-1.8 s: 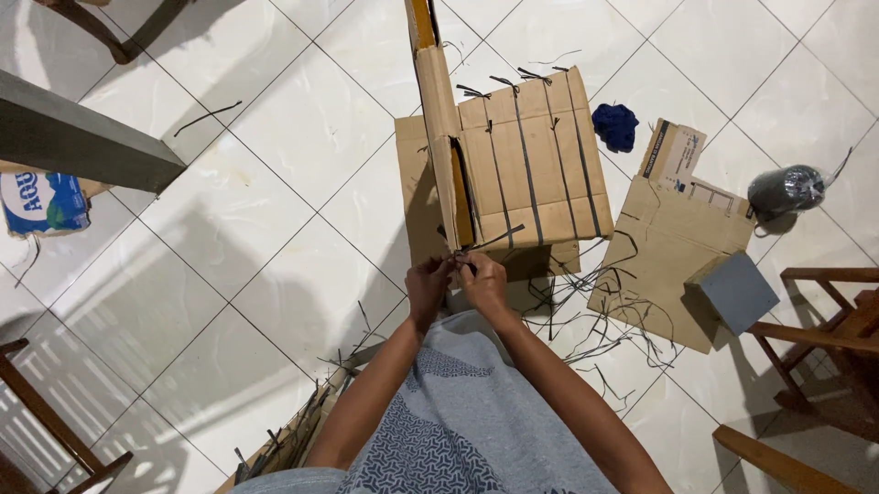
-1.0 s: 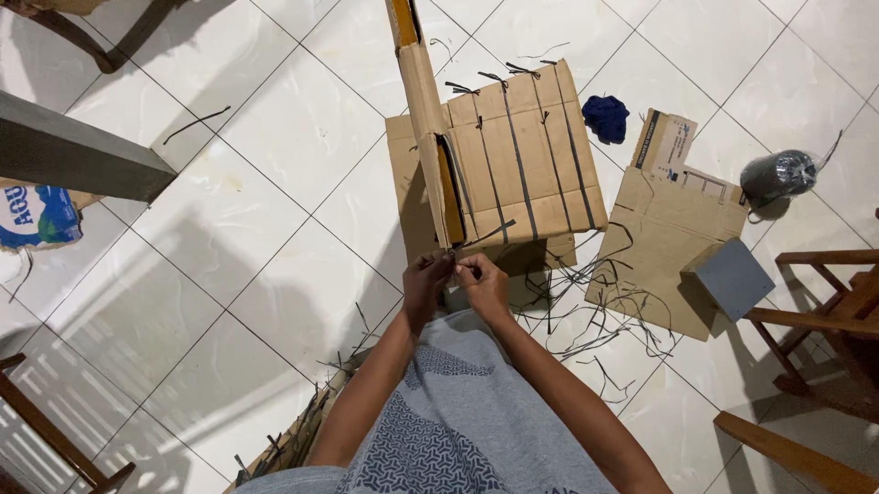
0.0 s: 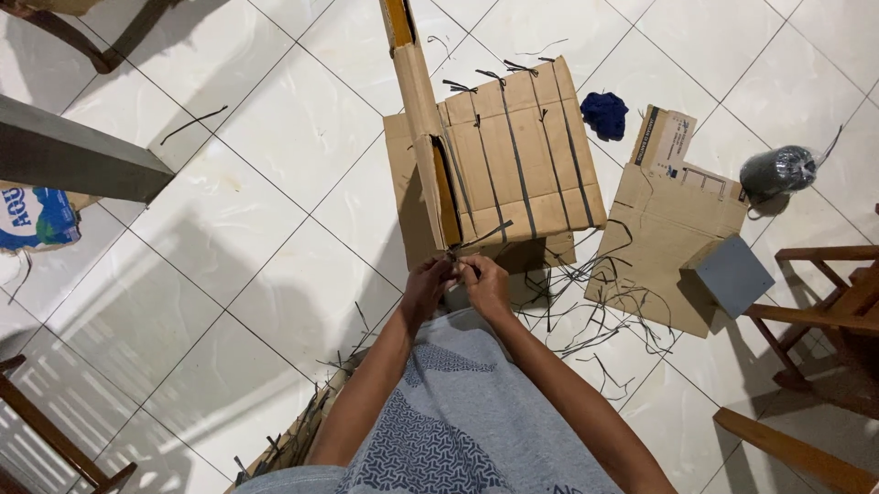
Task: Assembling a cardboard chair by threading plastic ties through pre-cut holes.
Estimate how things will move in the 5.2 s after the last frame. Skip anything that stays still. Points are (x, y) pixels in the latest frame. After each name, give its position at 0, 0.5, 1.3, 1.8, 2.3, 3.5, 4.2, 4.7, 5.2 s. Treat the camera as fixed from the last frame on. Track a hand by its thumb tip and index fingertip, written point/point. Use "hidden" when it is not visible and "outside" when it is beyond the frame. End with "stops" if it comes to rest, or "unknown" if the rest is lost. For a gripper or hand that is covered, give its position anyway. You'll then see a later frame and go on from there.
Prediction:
wide black plastic tie: (455, 259) (454, 258) (446, 251) (453, 249) (466, 234) stops
thin black plastic tie: hidden hidden hidden hidden hidden hidden (555, 264) (545, 248) (530, 251)
left hand: (450, 259)/(450, 261) (438, 249)/(437, 258) (427, 227)/(430, 238) (450, 250)/(423, 223) (467, 234)/(457, 248) (550, 292)/(532, 286) (517, 274)/(502, 273) (509, 268)/(505, 264) (525, 254)/(517, 254)
right hand: (464, 266)/(461, 261) (468, 264)/(466, 262) (468, 273)/(468, 272) (475, 277)/(477, 280) (519, 291)/(517, 294) (600, 332)/(595, 335) (556, 280)/(556, 275) (543, 260)/(546, 253) (529, 258)/(528, 263)

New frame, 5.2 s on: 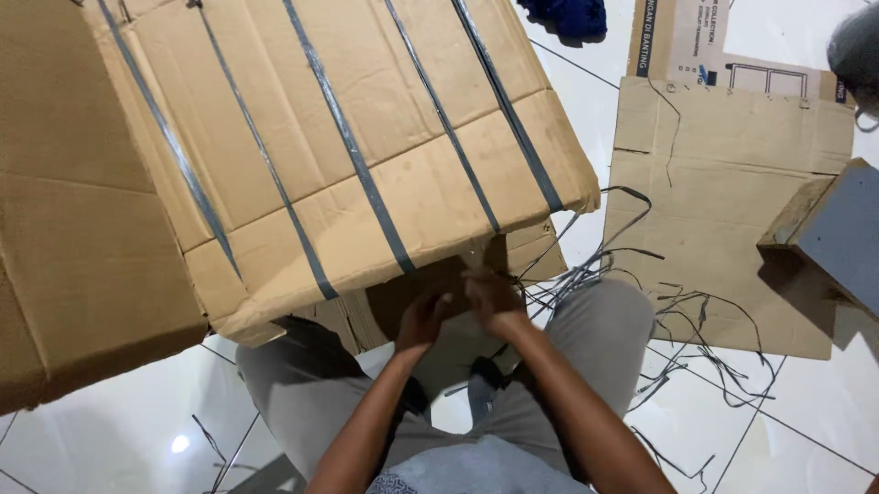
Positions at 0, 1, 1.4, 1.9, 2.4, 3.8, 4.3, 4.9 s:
thin black plastic tie: (467, 279) (416, 296) (417, 257) (359, 211) (349, 201) (274, 293) (203, 225) outside
left hand: (455, 286)/(448, 285) (408, 282)/(435, 274) (264, 304)/(288, 285) (268, 272)/(275, 257) (291, 275)/(288, 256) (272, 267)/(294, 262) (119, 304)/(165, 274) outside
right hand: (465, 293)/(468, 300) (439, 308)/(431, 301) (532, 183)/(531, 195) (476, 172)/(495, 210) (491, 170)/(505, 199) (315, 277)/(305, 231) (257, 134)/(260, 168) outside

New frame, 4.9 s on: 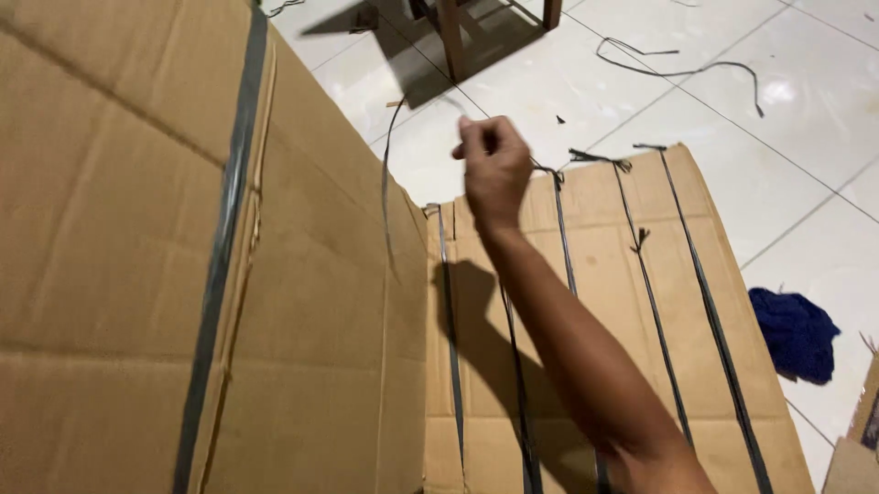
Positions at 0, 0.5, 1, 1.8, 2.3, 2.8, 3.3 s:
thin black plastic tie: (389, 151) (413, 221) (380, 224) (301, 454) outside outside outside
left hand: (311, 264)/(312, 272) (298, 246)/(301, 256) (322, 240)/(330, 254) (312, 448)/(325, 448) outside outside outside/(388, 485)
right hand: (465, 121)/(464, 141) (365, 148)/(360, 150) (406, 285)/(391, 254) (436, 493)/(412, 477) outside outside outside

